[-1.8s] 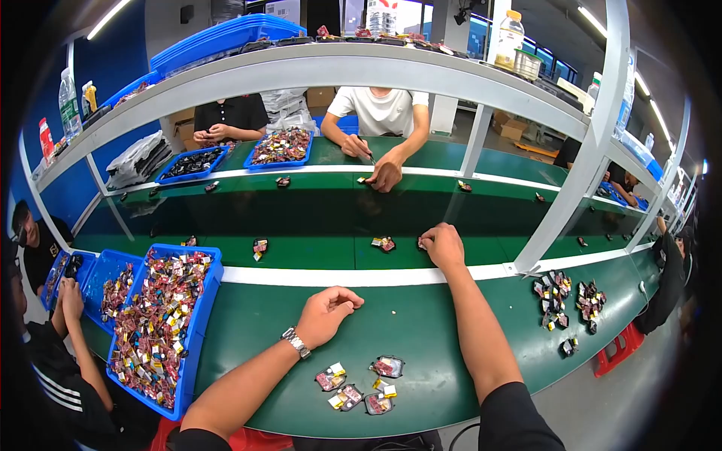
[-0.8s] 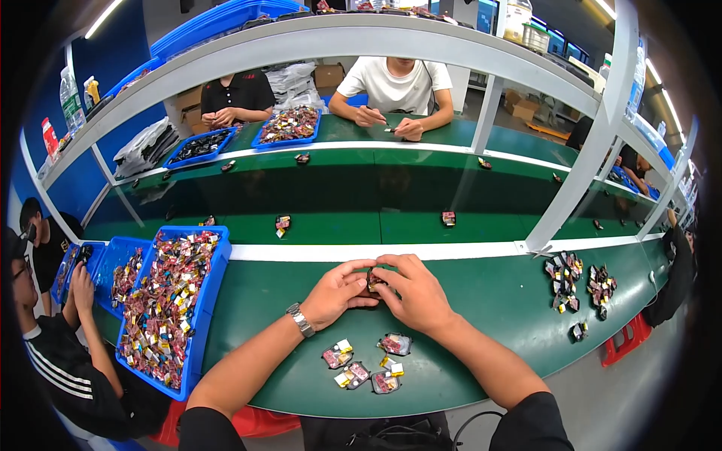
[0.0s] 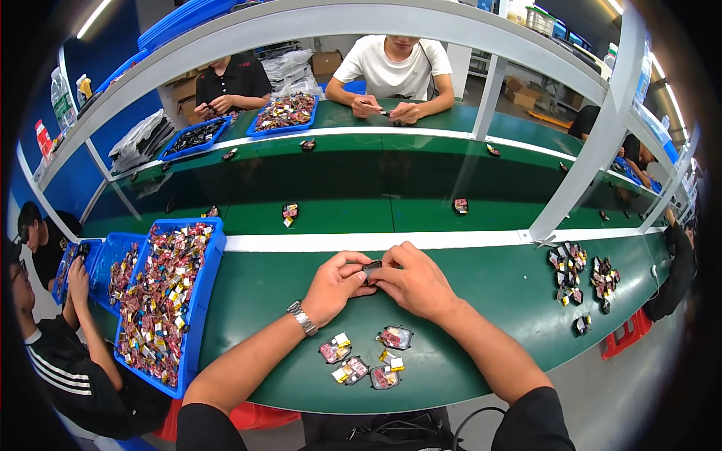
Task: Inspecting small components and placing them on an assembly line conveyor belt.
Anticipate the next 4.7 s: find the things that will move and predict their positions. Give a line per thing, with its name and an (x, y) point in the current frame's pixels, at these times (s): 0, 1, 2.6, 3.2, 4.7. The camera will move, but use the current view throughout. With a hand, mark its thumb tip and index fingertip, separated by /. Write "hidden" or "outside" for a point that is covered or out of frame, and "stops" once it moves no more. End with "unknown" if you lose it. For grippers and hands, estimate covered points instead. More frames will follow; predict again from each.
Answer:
small black and red circuit module: (371, 272) (372, 271) (374, 269) (371, 269) (421, 201)
left hand: (363, 274)/(367, 261) (360, 276)/(368, 262) (358, 275)/(364, 262) (360, 273)/(364, 258) (351, 264)/(354, 250)
right hand: (385, 285)/(382, 279) (376, 285)/(375, 277) (376, 283)/(370, 273) (375, 276)/(374, 268) (420, 195)/(428, 193)

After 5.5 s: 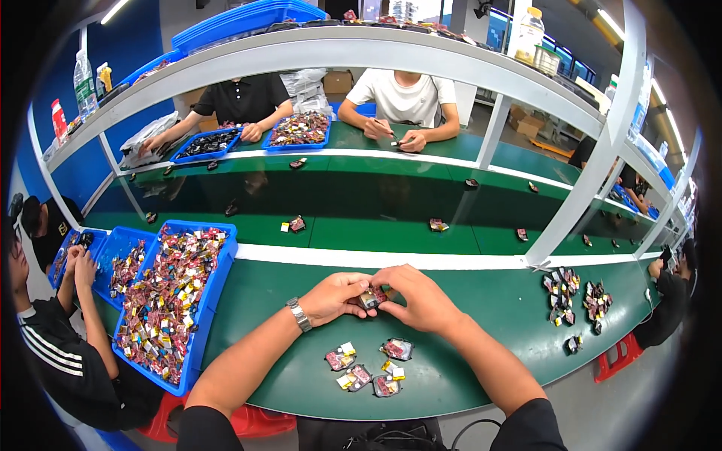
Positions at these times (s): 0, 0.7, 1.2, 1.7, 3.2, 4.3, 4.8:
small black and red circuit module: (370, 298) (387, 285) (396, 282) (411, 279) (439, 275) stops
left hand: (366, 282)/(381, 284) (369, 288)/(376, 277) (370, 294)/(377, 279) (365, 287)/(373, 278) (363, 288)/(369, 278) stops

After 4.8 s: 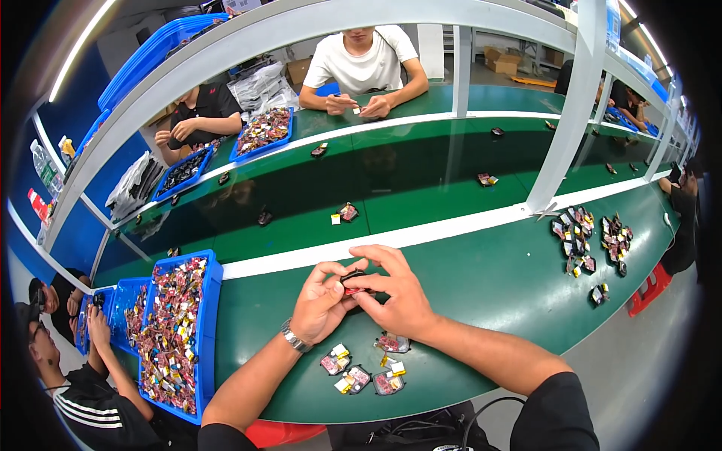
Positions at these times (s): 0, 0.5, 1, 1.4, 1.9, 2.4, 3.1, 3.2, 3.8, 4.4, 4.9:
small black and red circuit module: (353, 282) (316, 284) (305, 299) (291, 307) (409, 198) (492, 183) stops
small black and red circuit module: (346, 213) (346, 213) (346, 213) (346, 213) (346, 213) (369, 210) (305, 313) (306, 310) (313, 302) (330, 301) (341, 298)
left hand: (338, 284)/(342, 272) (339, 275)/(343, 263) (349, 276)/(353, 265) (347, 271)/(350, 261) (363, 267)/(363, 257) (360, 271)/(361, 263) (346, 277)/(362, 267) (346, 282)/(358, 268) (351, 289)/(359, 271) (352, 293)/(360, 275) (346, 290)/(356, 276)
right hand: (361, 294)/(348, 282) (361, 283)/(355, 273) (364, 283)/(358, 275) (355, 288)/(351, 269) (427, 196)/(432, 181) (398, 204)/(402, 187) (373, 287)/(353, 257) (367, 290)/(349, 267) (366, 295)/(365, 289) (365, 299)/(364, 293) (362, 300)/(359, 293)

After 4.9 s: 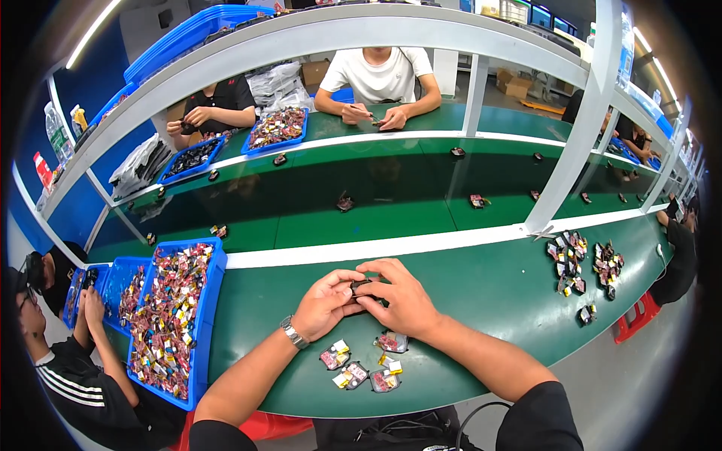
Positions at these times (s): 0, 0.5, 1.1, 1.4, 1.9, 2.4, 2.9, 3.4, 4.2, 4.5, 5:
small black and red circuit module: (361, 289) (357, 284) (362, 280) (364, 280) (355, 281) (349, 284) (355, 292) (423, 220) stops
left hand: (350, 289)/(360, 277) (349, 288)/(356, 275) (343, 286)/(350, 274) (344, 286)/(351, 275) (347, 283)/(355, 270) (350, 282)/(356, 271) (352, 284)/(355, 275) (350, 280)/(353, 267) (338, 279)/(337, 277) (335, 283)/(337, 276) (334, 287)/(335, 277)
right hand: (365, 300)/(362, 292) (361, 299)/(354, 289) (360, 299)/(352, 288) (362, 297)/(354, 287) (366, 290)/(360, 281) (365, 287)/(361, 277) (365, 287)/(365, 276) (433, 213)/(435, 201) (366, 279)/(335, 279) (366, 279)/(334, 279) (360, 283)/(333, 279)

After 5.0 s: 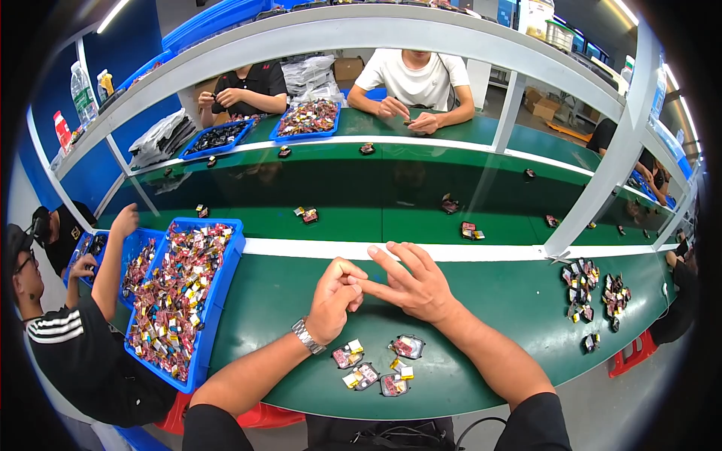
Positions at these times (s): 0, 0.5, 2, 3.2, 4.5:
small black and red circuit module: (449, 204) (449, 204) (449, 204) (449, 204) (381, 275)
left hand: (356, 286)/(359, 276) (355, 279)/(357, 277) (356, 280)/(358, 281) (361, 274)/(353, 285) (377, 270)/(386, 263)
right hand: (382, 285)/(357, 278) (382, 285)/(357, 280) (384, 286)/(361, 280) (380, 294)/(360, 287) (395, 279)/(399, 239)

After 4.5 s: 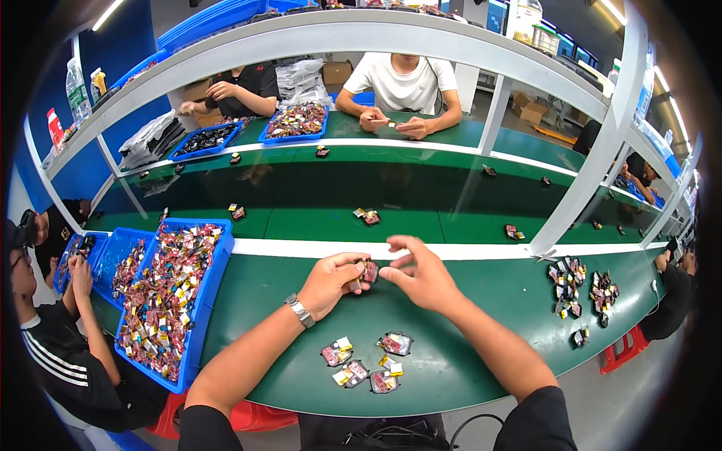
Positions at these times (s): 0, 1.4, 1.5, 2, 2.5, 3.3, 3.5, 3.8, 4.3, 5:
small black and red circuit module: (368, 272) (375, 275) (375, 273) (378, 279) (382, 272) (384, 273) (384, 272) (385, 269) stops
left hand: (363, 270)/(373, 263) (370, 286)/(377, 262) (369, 283)/(375, 262) (368, 282)/(368, 277) (363, 276)/(369, 263) stops
right hand: (382, 277)/(385, 239) (380, 286)/(378, 281) (380, 284)/(379, 279) (378, 290)/(378, 285) (377, 285)/(372, 276) stops

